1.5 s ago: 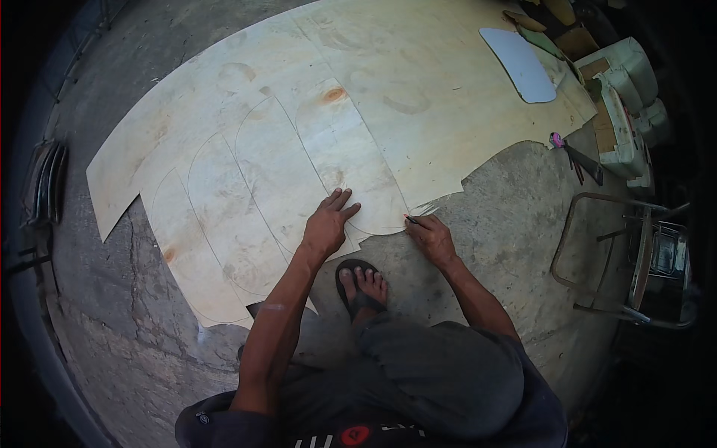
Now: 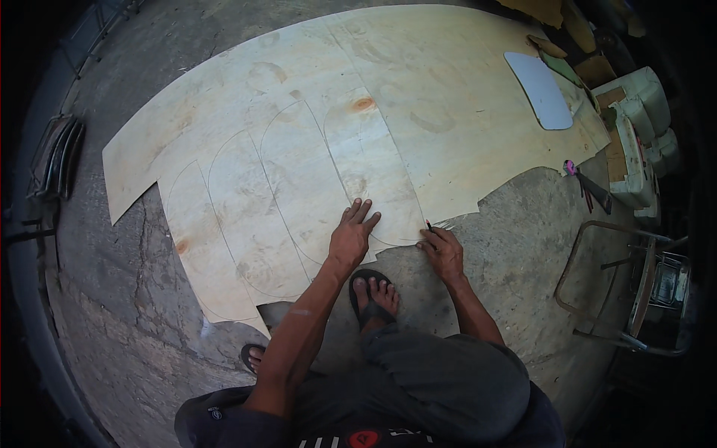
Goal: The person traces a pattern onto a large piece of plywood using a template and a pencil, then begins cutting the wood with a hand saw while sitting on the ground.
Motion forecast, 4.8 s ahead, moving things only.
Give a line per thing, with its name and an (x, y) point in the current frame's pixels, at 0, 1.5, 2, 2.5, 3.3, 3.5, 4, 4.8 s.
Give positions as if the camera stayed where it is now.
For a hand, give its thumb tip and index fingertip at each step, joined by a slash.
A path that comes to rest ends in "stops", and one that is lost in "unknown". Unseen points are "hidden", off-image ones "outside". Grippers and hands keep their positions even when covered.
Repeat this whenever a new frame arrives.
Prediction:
dark pencil: (430, 228) (454, 220) (414, 228) (413, 228) (342, 147) (334, 132) (324, 120) (374, 72)
left hand: (368, 226)/(377, 213) (377, 227)/(389, 196) (382, 212)/(393, 193) (382, 214)/(394, 194) (389, 206)/(399, 186) stops
right hand: (421, 244)/(426, 230) (447, 219)/(449, 208) (410, 250)/(409, 231) (409, 250)/(409, 232) (334, 152)/(337, 151) (327, 138)/(331, 137) (323, 124)/(330, 123) (366, 79)/(373, 89)

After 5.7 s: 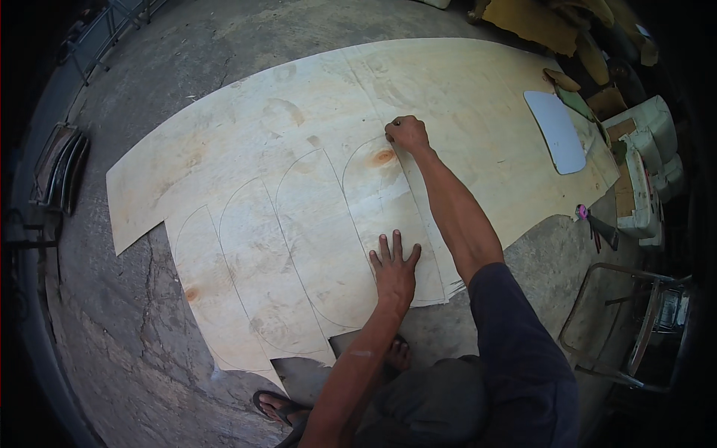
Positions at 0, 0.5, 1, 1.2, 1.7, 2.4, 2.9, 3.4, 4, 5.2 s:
curved plywood template: (389, 215) (390, 217) (391, 216) (388, 220) (387, 215) (389, 219) (394, 219) (438, 202) stops
dark pencil: (393, 124) (442, 248) (447, 314) (450, 314) (457, 312) (466, 310) hidden hidden (477, 250) (484, 255)
left hand: (403, 267)/(415, 245) (397, 267)/(412, 242) (398, 263)/(408, 242) (412, 265)/(416, 242) (411, 270)/(415, 244) (411, 265)/(413, 243) (407, 283)/(413, 246) unknown
right hand: (388, 131)/(390, 136) (434, 250)/(435, 250) (434, 316)/(436, 310) (383, 324)/(384, 309) (369, 282)/(370, 275) (465, 322)/(466, 308) (505, 359)/(508, 350) (476, 281)/(484, 256) (468, 277)/(471, 252) (479, 273)/(479, 257)

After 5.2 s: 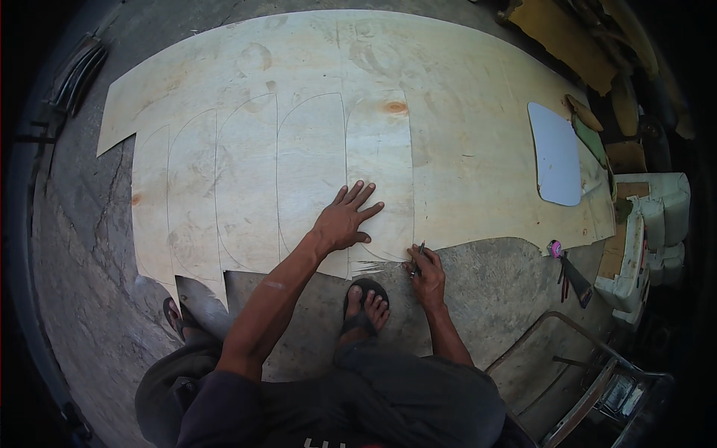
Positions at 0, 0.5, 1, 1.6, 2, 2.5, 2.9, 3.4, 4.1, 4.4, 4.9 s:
curved plywood template: (381, 174) (380, 173) (380, 172) (381, 172) (380, 172) (384, 157) (387, 143) (383, 169) stops
dark pencil: (420, 250) (419, 250) (417, 250) (436, 223) (404, 171) (356, 185) (348, 167) (364, 90) (411, 78) (416, 80) (415, 91)
left hand: (368, 241)/(382, 204) (370, 232)/(380, 205) (378, 221)/(394, 204) (377, 215)/(397, 197) (381, 215)/(399, 197) (392, 215)/(398, 200) (392, 220)/(404, 201) (387, 221)/(403, 199) (385, 220)/(402, 200) (383, 220)/(401, 201) (377, 220)/(400, 202)
right hand: (408, 266)/(412, 249) (408, 266)/(409, 250) (409, 265)/(411, 249) (421, 211)/(421, 207) (394, 168)/(392, 165) (353, 191)/(352, 187) (348, 171)/(356, 171) (361, 94)/(369, 97) (406, 81)/(409, 92) (410, 82)/(410, 93) (408, 90)/(408, 96)

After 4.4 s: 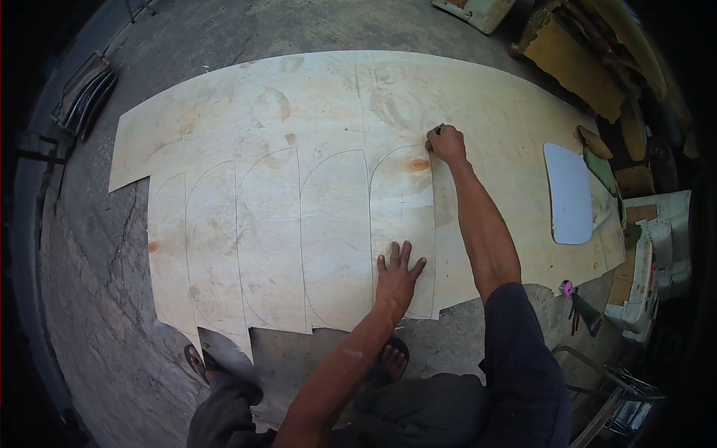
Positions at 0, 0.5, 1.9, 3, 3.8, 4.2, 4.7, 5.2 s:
curved plywood template: (402, 224) (404, 223) (403, 224) (402, 225) (445, 235) (453, 232) stops
dark pencil: (437, 130) (437, 142) (357, 293) (421, 325) (467, 305) (474, 305) stops
left hand: (405, 277)/(422, 257) (400, 277)/(422, 258) (407, 277)/(419, 256) (401, 272)/(417, 255) (429, 284)/(424, 246) (191, 272)/(168, 267) (253, 278)/(240, 253) (367, 292)/(369, 262)
right hand: (431, 133)/(431, 144) (430, 142)/(429, 147) (354, 315)/(357, 296) (415, 336)/(421, 322) (450, 307)/(467, 296) (456, 308)/(462, 301) stops

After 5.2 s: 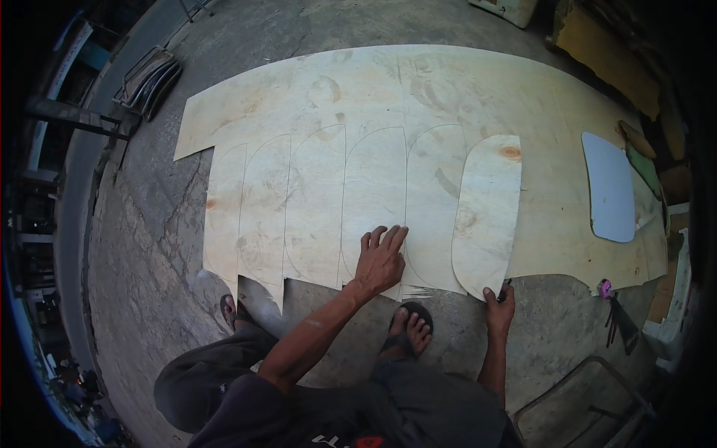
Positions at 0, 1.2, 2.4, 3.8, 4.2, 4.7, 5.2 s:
curved plywood template: (487, 215) (492, 197) (434, 198) (404, 206) (443, 209) (458, 213) (443, 211)
dark pencil: (504, 291) (516, 266) (478, 261) (450, 269) (465, 279) (475, 284) (473, 279)
large plywood sheet: (417, 168) (438, 158) (400, 169) (394, 164) stops
left hand: (399, 257)/(402, 227) (338, 271)/(349, 280) (300, 283)/(308, 291) (400, 276)/(397, 277) (417, 284)/(414, 286) (426, 281)/(423, 285) (422, 280)/(421, 286)
right hand: (487, 290)/(496, 286) (491, 267)/(507, 263) (459, 266)/(469, 258) (434, 275)/(442, 267) (451, 284)/(460, 277) (459, 286)/(467, 279) (461, 287)/(473, 275)

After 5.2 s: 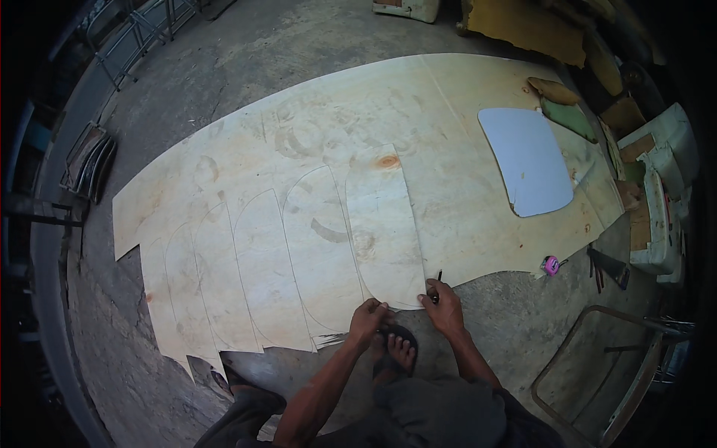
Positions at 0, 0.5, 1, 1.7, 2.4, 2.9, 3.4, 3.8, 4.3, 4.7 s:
dark pencil: (437, 284) (559, 260) (425, 294) (519, 174) (229, 220) (350, 286) (361, 308) (366, 340) (383, 318) (448, 284)
pink and teal tape measure: (550, 264) (547, 261) (421, 301) (342, 324) (291, 342) (215, 327) (156, 270) (147, 243) (143, 240) (162, 296)
white rounded square board: (525, 160) (525, 160) (525, 160) (527, 159) (268, 187) (189, 256) (174, 220) (173, 200) (172, 194) (176, 194)
left hand: (387, 303)/(388, 309) (357, 319)/(357, 319) (379, 306)/(381, 293) (360, 316)/(352, 313) (282, 311)/(308, 311) (252, 296)/(224, 284) (196, 261)/(181, 237) (184, 241)/(176, 215) (179, 238)/(169, 216) (169, 281)/(168, 289)
right hand: (428, 296)/(435, 281) (537, 262)/(555, 255) (420, 300)/(419, 293) (510, 189)/(517, 179) (263, 230)/(261, 226) (348, 307)/(347, 296) (356, 325)/(362, 312) (353, 350)/(362, 338) (370, 336)/(381, 323) (404, 298)/(446, 283)

